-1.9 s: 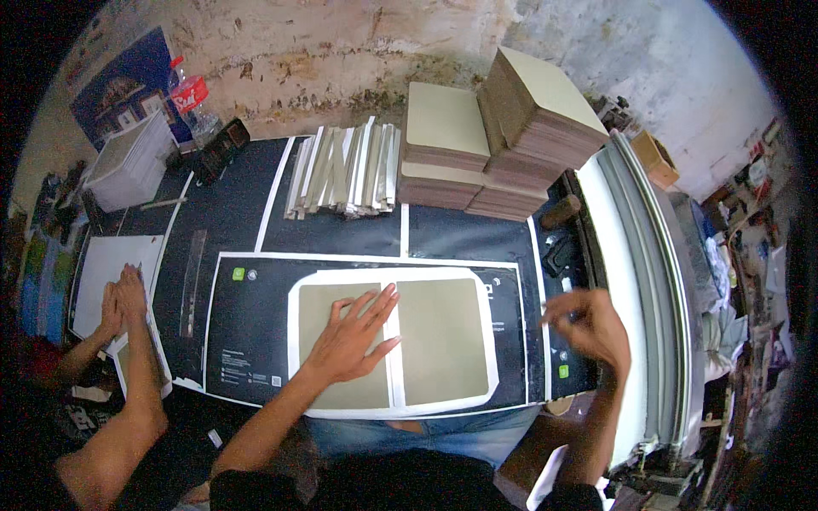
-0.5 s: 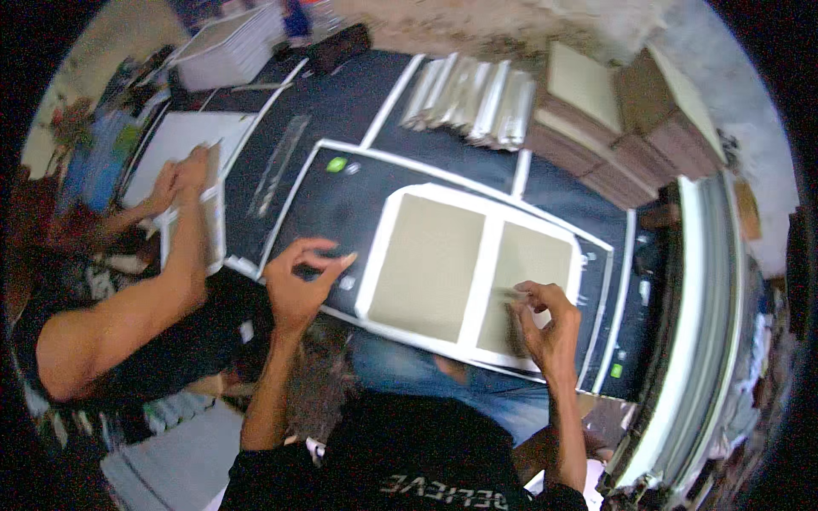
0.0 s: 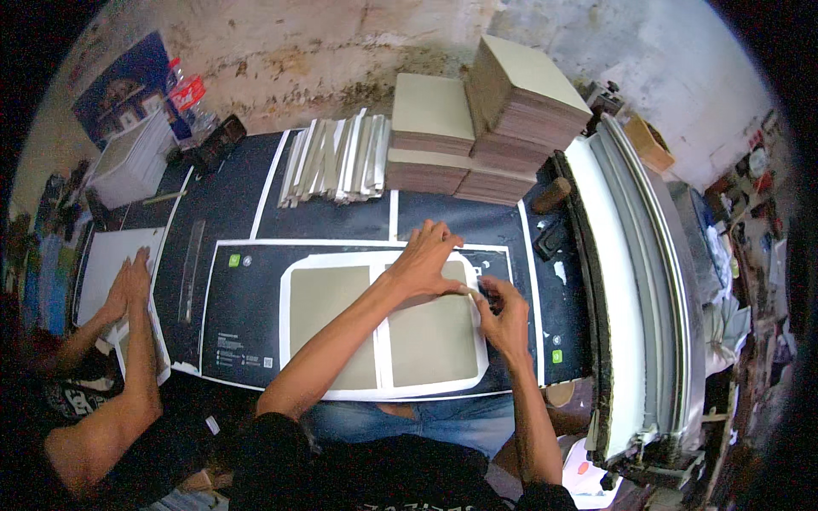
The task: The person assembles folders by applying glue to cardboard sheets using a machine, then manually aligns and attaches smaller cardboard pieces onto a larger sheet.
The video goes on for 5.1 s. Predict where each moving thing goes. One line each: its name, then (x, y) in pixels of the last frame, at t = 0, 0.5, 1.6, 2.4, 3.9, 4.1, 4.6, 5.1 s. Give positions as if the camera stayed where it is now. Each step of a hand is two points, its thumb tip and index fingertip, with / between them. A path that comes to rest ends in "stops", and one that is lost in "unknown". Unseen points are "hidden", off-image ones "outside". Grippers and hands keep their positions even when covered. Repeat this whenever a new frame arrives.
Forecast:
left hand: (459, 291)/(454, 247) (446, 295)/(448, 253) (447, 264)/(459, 241) (451, 271)/(461, 233) (437, 296)/(446, 255) (439, 284)/(449, 253) (450, 261)/(475, 238) (446, 260)/(467, 231)
right hand: (476, 294)/(481, 281) (462, 272)/(462, 258) (461, 266)/(462, 259) (466, 271)/(466, 261) (473, 263)/(471, 253) (474, 263)/(474, 254) (462, 273)/(465, 261) (462, 271)/(464, 265)

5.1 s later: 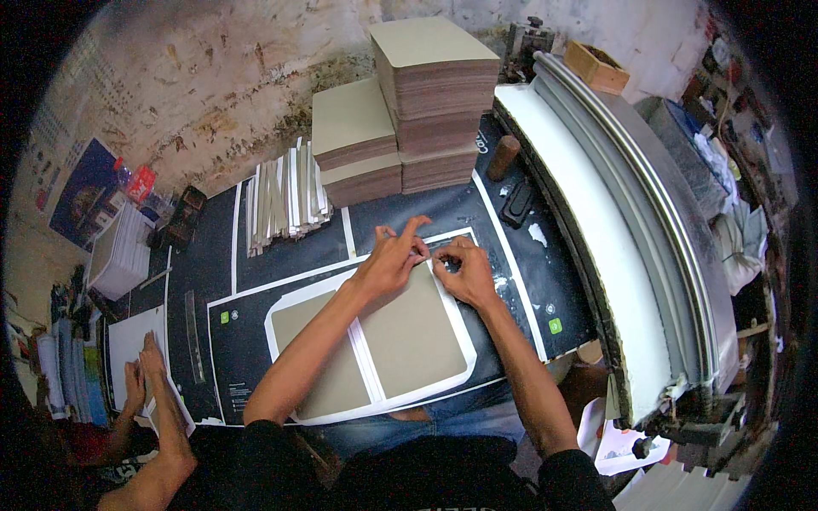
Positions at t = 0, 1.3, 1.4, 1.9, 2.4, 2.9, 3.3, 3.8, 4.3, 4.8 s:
left hand: (418, 258)/(428, 223) (393, 358)/(367, 308) (394, 355)/(370, 308) (389, 344)/(373, 304) (233, 222)/(215, 206) (222, 217)/(204, 199) (227, 219)/(212, 202) (223, 223)/(208, 212) (301, 309)/(271, 293) (280, 289)/(269, 287)
right hand: (436, 264)/(438, 257) (429, 288)/(416, 235) (424, 293)/(414, 239) (419, 290)/(412, 251) (470, 243)/(485, 216) (475, 248)/(487, 221) (474, 248)/(486, 222) (473, 248)/(485, 225) (472, 245)/(475, 221) (473, 255)/(478, 239)

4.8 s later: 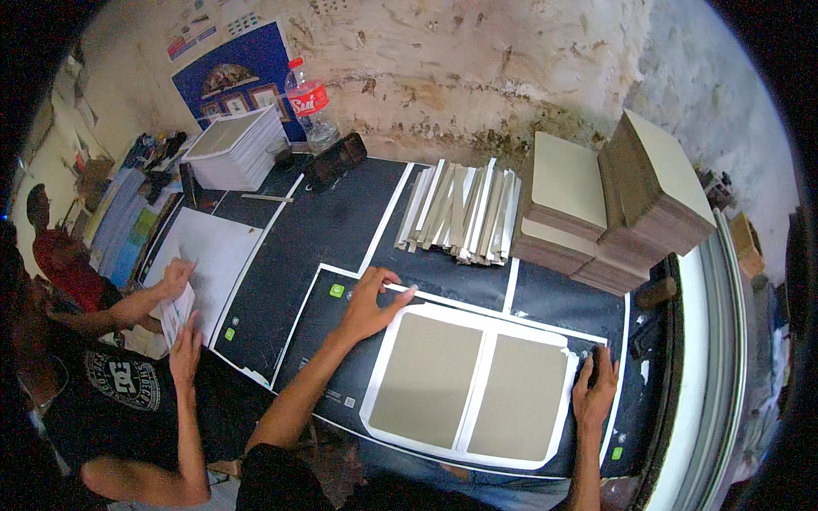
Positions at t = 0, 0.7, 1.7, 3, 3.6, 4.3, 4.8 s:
left hand: (412, 296)/(398, 285) (423, 347)/(406, 298) (421, 341)/(408, 303) (406, 318)/(401, 269) (403, 312)/(397, 269) (397, 319)/(390, 269) (392, 316)/(383, 269)
right hand: (592, 361)/(601, 348) (592, 359)/(603, 344) (580, 340)/(592, 327) (426, 318)/(415, 302) (422, 322)/(419, 310) (429, 343)/(426, 328) (413, 322)/(417, 319)

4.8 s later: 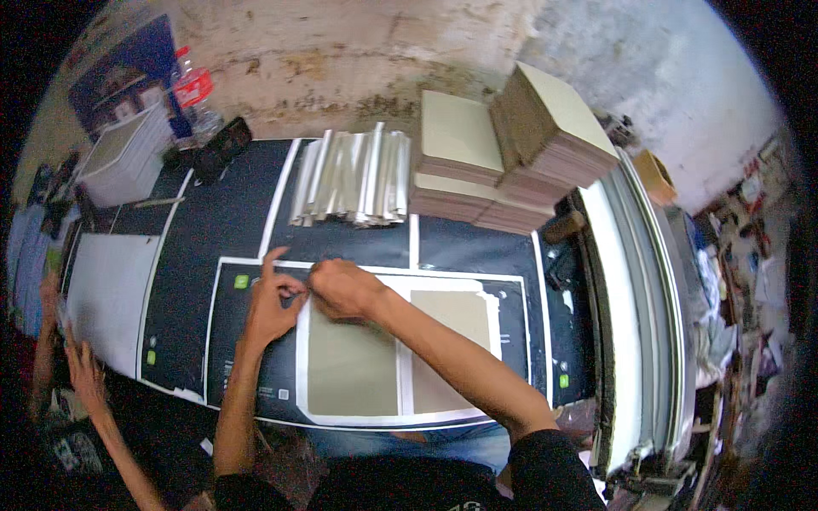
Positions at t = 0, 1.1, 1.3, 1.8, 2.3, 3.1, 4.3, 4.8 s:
white cover sheet with two cardboard panels: (403, 350) (411, 352) (408, 353) (408, 352) (408, 352) (403, 351) (205, 322) (190, 319)
left hand: (305, 295)/(287, 248) (317, 293)/(296, 246) (325, 311)/(311, 258) (337, 333)/(290, 286) (337, 332)/(306, 273) (339, 326)/(333, 296) (235, 305)/(228, 268) (261, 212)/(245, 197)
right hand: (327, 297)/(331, 293) (353, 316)/(335, 296) (358, 315)/(339, 283) (346, 316)/(316, 269) (343, 316)/(325, 263) (382, 316)/(367, 301) (528, 326)/(530, 329) (530, 324)/(532, 314)

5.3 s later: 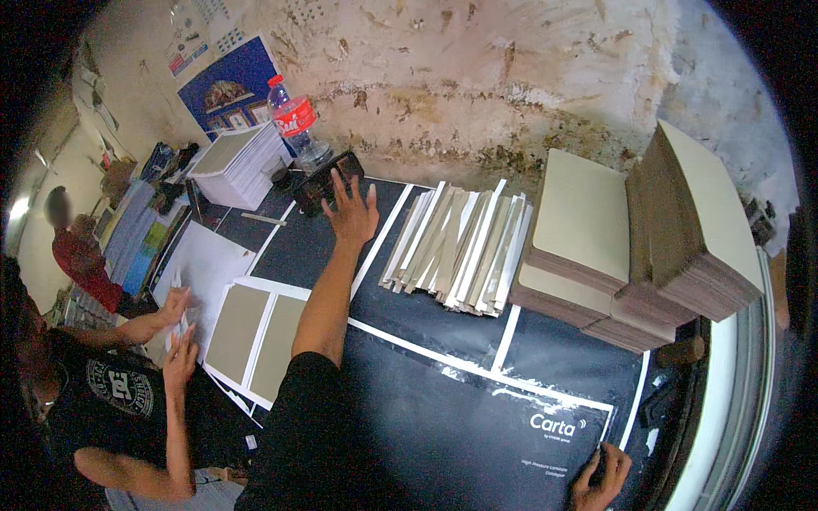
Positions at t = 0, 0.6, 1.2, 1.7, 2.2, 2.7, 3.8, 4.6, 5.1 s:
left hand: (371, 193)/(350, 178) (355, 193)/(326, 173) (388, 193)/(392, 160) (398, 194)/(382, 159) (398, 192)/(379, 162) (402, 194)/(386, 161) (396, 194)/(376, 164) (396, 194)/(366, 162) (388, 192)/(361, 163)

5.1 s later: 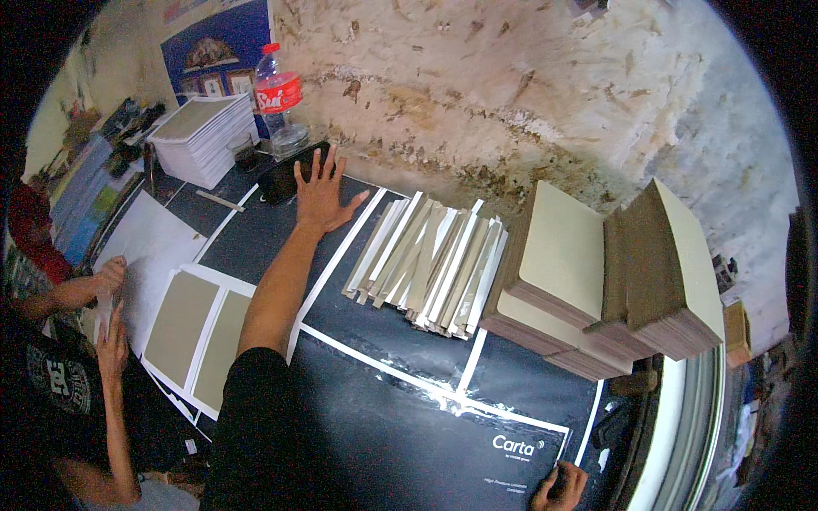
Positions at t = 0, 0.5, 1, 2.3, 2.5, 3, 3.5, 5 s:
black smartphone: (293, 172) (307, 174) (301, 182) (604, 439) (608, 455) (605, 460) (609, 454) (609, 448)
left hand: (362, 192)/(340, 156) (289, 195)/(268, 160) (293, 219)/(262, 183) (528, 500)/(544, 480) outside/(520, 493) outside/(504, 502) outside/(500, 506) outside/(503, 505)
right hand: (557, 472)/(564, 463) (551, 471)/(559, 461) (562, 463)/(587, 455) (570, 445)/(618, 441) (568, 457)/(634, 452) (567, 458)/(639, 449) (562, 457)/(636, 446) (588, 468)/(638, 447)

